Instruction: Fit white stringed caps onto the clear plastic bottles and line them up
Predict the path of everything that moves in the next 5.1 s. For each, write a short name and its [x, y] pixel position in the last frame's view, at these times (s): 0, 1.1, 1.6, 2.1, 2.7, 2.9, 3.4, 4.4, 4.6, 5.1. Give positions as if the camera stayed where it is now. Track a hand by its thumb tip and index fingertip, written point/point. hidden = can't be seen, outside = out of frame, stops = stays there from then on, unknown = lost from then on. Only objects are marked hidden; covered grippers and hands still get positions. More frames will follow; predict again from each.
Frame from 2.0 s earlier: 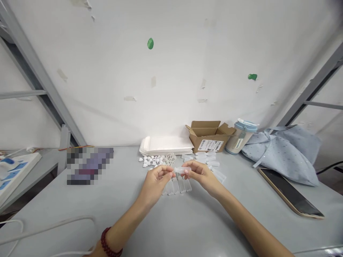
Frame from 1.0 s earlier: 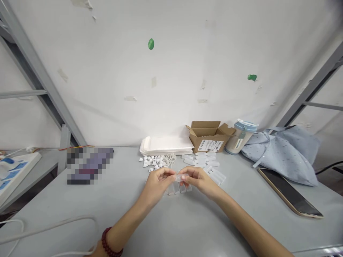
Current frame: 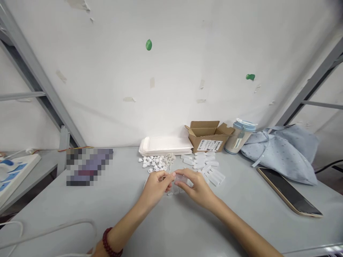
clear plastic bottle: [180, 178] [181, 176] [186, 175] [193, 179] [193, 181] stops
white stringed cap: [175, 173] [179, 169] [183, 167] [189, 172] [189, 174] stops
left hand: [177, 172]/[173, 184] [181, 182]/[182, 170] [184, 178]/[187, 169] [192, 186]/[193, 175] [191, 188]/[192, 176] [189, 188]/[191, 176] [182, 173]/[182, 170] [174, 171]/[175, 170] stops
right hand: [176, 181]/[172, 175] [180, 172]/[179, 172] [183, 168]/[183, 169] [195, 170]/[194, 178] [197, 176]/[194, 182] [196, 176]/[193, 182] [196, 173]/[194, 180] [192, 167]/[187, 167] [192, 167]/[187, 166] [196, 164]/[191, 159]

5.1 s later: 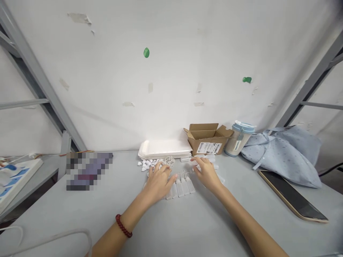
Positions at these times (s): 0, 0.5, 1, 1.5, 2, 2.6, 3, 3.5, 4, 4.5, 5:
clear plastic bottle: [196, 166] [196, 167] [193, 164] [188, 165] [187, 166] [185, 172] [185, 174] [190, 176] [191, 177] [193, 179] [194, 179]
white stringed cap: hidden hidden [174, 164] [182, 167] [182, 166] [181, 170] [181, 171] [187, 169] [188, 170] [189, 169] [190, 171]
left hand: [175, 174]/[174, 174] [177, 173]/[174, 173] [180, 174]/[179, 166] [170, 162]/[183, 166] [172, 162]/[182, 164] [180, 171]/[184, 176] [180, 171]/[185, 174] [188, 187]/[192, 171] [190, 189]/[192, 174] [193, 194]/[193, 173] [194, 197]/[193, 176]
right hand: [195, 167]/[190, 162] [191, 164]/[187, 160] [191, 162]/[188, 163] [187, 167]/[184, 161] [187, 168]/[183, 162] [185, 171]/[179, 174] [187, 172]/[181, 178] [189, 170]/[188, 172] [189, 169]/[190, 176] [190, 170]/[194, 177] [191, 173]/[192, 174]

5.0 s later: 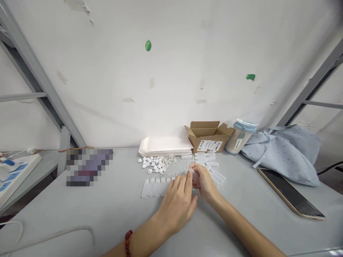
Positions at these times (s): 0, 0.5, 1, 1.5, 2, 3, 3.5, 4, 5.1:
clear plastic bottle: [195, 177] [190, 179] [187, 178] [192, 176] [199, 172] [198, 182] [200, 181] [204, 181] [196, 183]
white stringed cap: [191, 169] [187, 170] [183, 169] [189, 169] [196, 163] [197, 173] [199, 172] [201, 173] [193, 176]
left hand: [195, 195]/[194, 174] [190, 190]/[190, 172] [186, 184]/[186, 167] [188, 184]/[187, 169] [197, 175]/[198, 163] [197, 188]/[198, 177] [196, 189]/[199, 176] [185, 166]/[185, 160] [169, 164]/[174, 164]
right hand: [192, 171]/[193, 172] [188, 173]/[188, 178] [185, 168]/[184, 174] [188, 164]/[188, 169] [194, 162]/[194, 167] [200, 176]/[197, 174] [201, 177]/[199, 172] [202, 176]/[201, 175] [197, 166]/[199, 165]

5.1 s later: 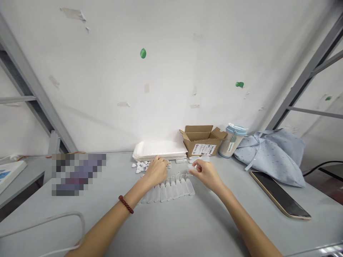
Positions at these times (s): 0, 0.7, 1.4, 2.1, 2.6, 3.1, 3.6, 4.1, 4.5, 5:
clear plastic bottle: [195, 168] [194, 169] [194, 168] [192, 167] [191, 167] [188, 166] [187, 165] [187, 169] [179, 178] [150, 224]
white stringed cap: hidden [169, 165] [178, 163] [179, 163] [180, 165] [181, 165] [185, 162] [186, 161] [178, 169] [149, 210]
left hand: [164, 168]/[169, 168] [166, 170]/[172, 169] [175, 165]/[180, 166] [175, 165]/[181, 165] [178, 167]/[183, 168] [178, 168]/[184, 168] [182, 168]/[182, 144] [188, 176]/[187, 157] [176, 182]/[180, 170] [147, 232]/[152, 206]
right hand: [191, 169]/[193, 169] [188, 169]/[190, 168] [188, 169]/[191, 167] [188, 169]/[191, 168] [187, 168]/[189, 167] [186, 168]/[183, 164] [186, 166]/[184, 163] [189, 162]/[180, 164] [180, 171]/[174, 174] [151, 217]/[147, 222]

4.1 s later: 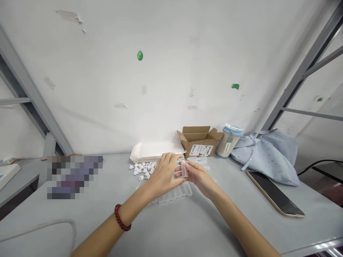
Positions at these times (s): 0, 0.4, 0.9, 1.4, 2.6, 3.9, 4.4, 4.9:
clear plastic bottle: [184, 170] [176, 179] [147, 226] [135, 238] [130, 235] stops
white stringed cap: [183, 162] [175, 170] [147, 211] [137, 222] [133, 219] [130, 219] stops
left hand: [185, 177]/[184, 158] [174, 183]/[178, 171] [144, 234]/[149, 208] [129, 247]/[138, 222] [121, 248]/[136, 221] [113, 251]/[131, 221] [110, 256]/[130, 223] [138, 182]/[146, 177]
right hand: [185, 163]/[178, 165] [177, 172]/[171, 176] [148, 219]/[144, 224] [139, 240]/[134, 239] [140, 241]/[135, 235] [139, 253]/[129, 244] [138, 253]/[129, 248] [159, 201]/[157, 206]

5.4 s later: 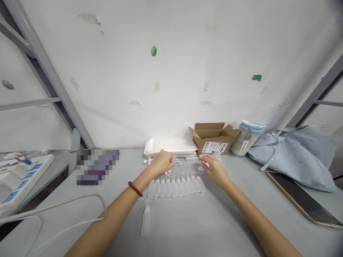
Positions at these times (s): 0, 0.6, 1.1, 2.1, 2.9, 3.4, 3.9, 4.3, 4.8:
clear plastic bottle: hidden hidden [190, 158] [191, 153] [185, 156] [183, 160] [182, 163] [181, 164] [175, 174]
white stringed cap: hidden [174, 157] [174, 154] [177, 150] [180, 153] [181, 154] [181, 157] [181, 158] [173, 167]
left hand: [170, 163]/[171, 167] [172, 159]/[173, 162] [173, 154]/[175, 157] [177, 149]/[178, 151] [180, 153]/[180, 157] [181, 154]/[182, 155] [181, 157]/[182, 159] [181, 158]/[183, 160] [174, 182]/[175, 167]
right hand: [203, 162]/[198, 161] [193, 160]/[187, 158] [197, 162]/[188, 160] [193, 153]/[193, 153] [189, 159]/[189, 158] [184, 164]/[184, 161] [182, 166]/[182, 157] [182, 166]/[179, 157] [174, 173]/[171, 169]

